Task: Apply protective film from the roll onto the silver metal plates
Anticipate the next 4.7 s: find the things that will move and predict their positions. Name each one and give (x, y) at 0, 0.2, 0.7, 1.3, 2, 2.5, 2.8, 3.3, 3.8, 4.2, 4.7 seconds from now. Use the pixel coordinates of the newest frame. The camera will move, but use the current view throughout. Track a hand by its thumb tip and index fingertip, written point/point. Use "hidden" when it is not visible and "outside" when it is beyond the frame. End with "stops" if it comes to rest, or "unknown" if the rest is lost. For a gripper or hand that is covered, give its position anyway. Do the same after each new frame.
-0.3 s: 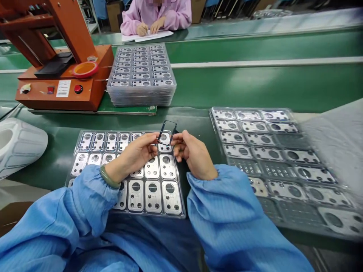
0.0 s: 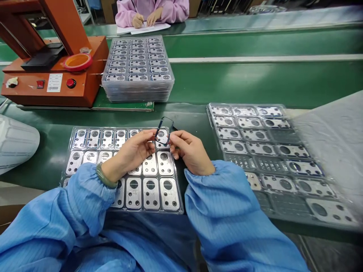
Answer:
clear protective film with dark blue border: (164, 131) (164, 130) (165, 131) (164, 132) (166, 135) (163, 139) stops
left hand: (153, 132)/(157, 131) (153, 133)/(157, 131) (153, 133)/(157, 132) (153, 133)/(158, 132) (155, 133)/(153, 138) (160, 140)/(154, 144) (161, 138)/(156, 143) stops
right hand: (170, 134)/(169, 139) (171, 134)/(170, 138) (169, 138)/(171, 141) (168, 139)/(172, 142) (171, 142)/(176, 146) (168, 144)/(172, 147) stops

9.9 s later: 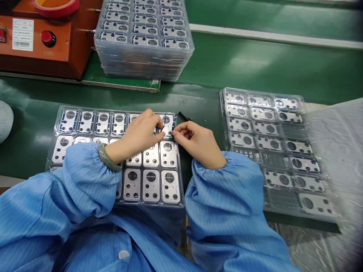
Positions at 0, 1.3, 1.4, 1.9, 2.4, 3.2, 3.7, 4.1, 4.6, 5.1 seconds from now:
clear protective film with dark blue border: (167, 125) (172, 122) (171, 121) (185, 111) (183, 110) (176, 114) (178, 119) (179, 124) (179, 126) (180, 129)
left hand: (162, 133)/(160, 130) (165, 123)/(165, 124) (168, 123)/(167, 123) (167, 125)/(173, 119) (176, 124)/(176, 117) (176, 125)/(174, 128) (176, 129)/(175, 132) (176, 132)/(176, 133) (177, 133)/(174, 138) (178, 136)/(172, 144)
right hand: (175, 133)/(174, 133) (172, 129)/(176, 130) (172, 128)/(177, 128) (182, 124)/(194, 115) (182, 127)/(194, 117) (176, 131)/(187, 122) (192, 123)/(187, 122) (188, 124)/(184, 126) (187, 124)/(183, 129) (193, 123)/(188, 128)

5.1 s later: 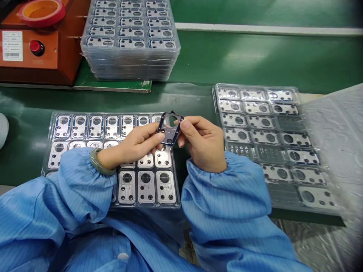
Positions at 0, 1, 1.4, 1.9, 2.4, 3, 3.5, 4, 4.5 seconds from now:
clear protective film with dark blue border: (170, 128) (168, 133) (164, 133) (162, 135) (161, 136) (161, 137) (158, 140) (156, 145) (156, 145)
left hand: (167, 135)/(163, 143) (168, 134)/(169, 131) (163, 127)/(168, 132) (162, 125)/(162, 128) (160, 124)/(165, 127) (157, 123)/(159, 131) (161, 125)/(157, 130) (162, 125)/(157, 136) (165, 130)/(156, 135)
right hand: (181, 122)/(177, 126) (180, 122)/(175, 130) (175, 124)/(172, 131) (174, 126)/(171, 133) (172, 127)/(170, 134) (171, 127)/(169, 135) (167, 130)/(166, 137) (162, 134)/(163, 141) (161, 134)/(162, 141)

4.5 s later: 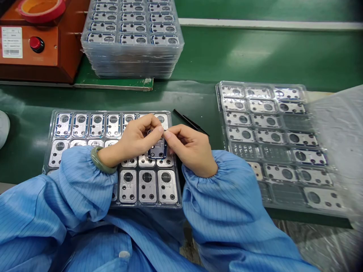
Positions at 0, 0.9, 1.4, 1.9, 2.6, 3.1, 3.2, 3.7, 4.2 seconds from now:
clear protective film with dark blue border: (158, 144) (165, 139) (165, 140) (165, 140) (164, 140) (167, 127) (168, 126) (166, 115) (166, 115)
left hand: (167, 129)/(158, 134) (161, 123)/(159, 134) (159, 128)/(154, 137) (156, 130)/(154, 137) (158, 128)/(154, 135) (162, 119)/(156, 128) (167, 125)/(157, 133) (167, 121)/(157, 127) (167, 122)/(159, 125)
right hand: (163, 133)/(164, 140) (175, 126)/(174, 136) (173, 127)/(173, 136) (171, 127)/(172, 137) (172, 127)/(172, 136) (174, 124)/(173, 134) (176, 123)/(175, 133) (167, 131)/(170, 133) (165, 132)/(170, 132)

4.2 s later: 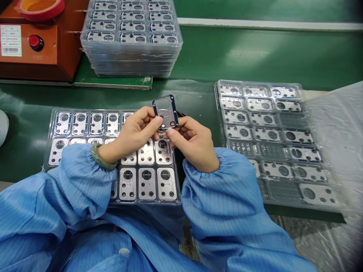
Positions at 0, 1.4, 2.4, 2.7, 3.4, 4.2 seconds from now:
clear protective film with dark blue border: (166, 113) (169, 124) (174, 128) (174, 128) (173, 128) (176, 124)
left hand: (166, 120)/(159, 123) (158, 116)/(154, 120) (160, 125)/(156, 131) (160, 127)/(155, 131) (161, 130)/(158, 129) (168, 139)/(162, 125)
right hand: (164, 130)/(170, 130) (181, 121)/(179, 131) (183, 117)/(184, 123) (183, 117)/(183, 124) (182, 115)/(181, 121) (185, 111)/(183, 117)

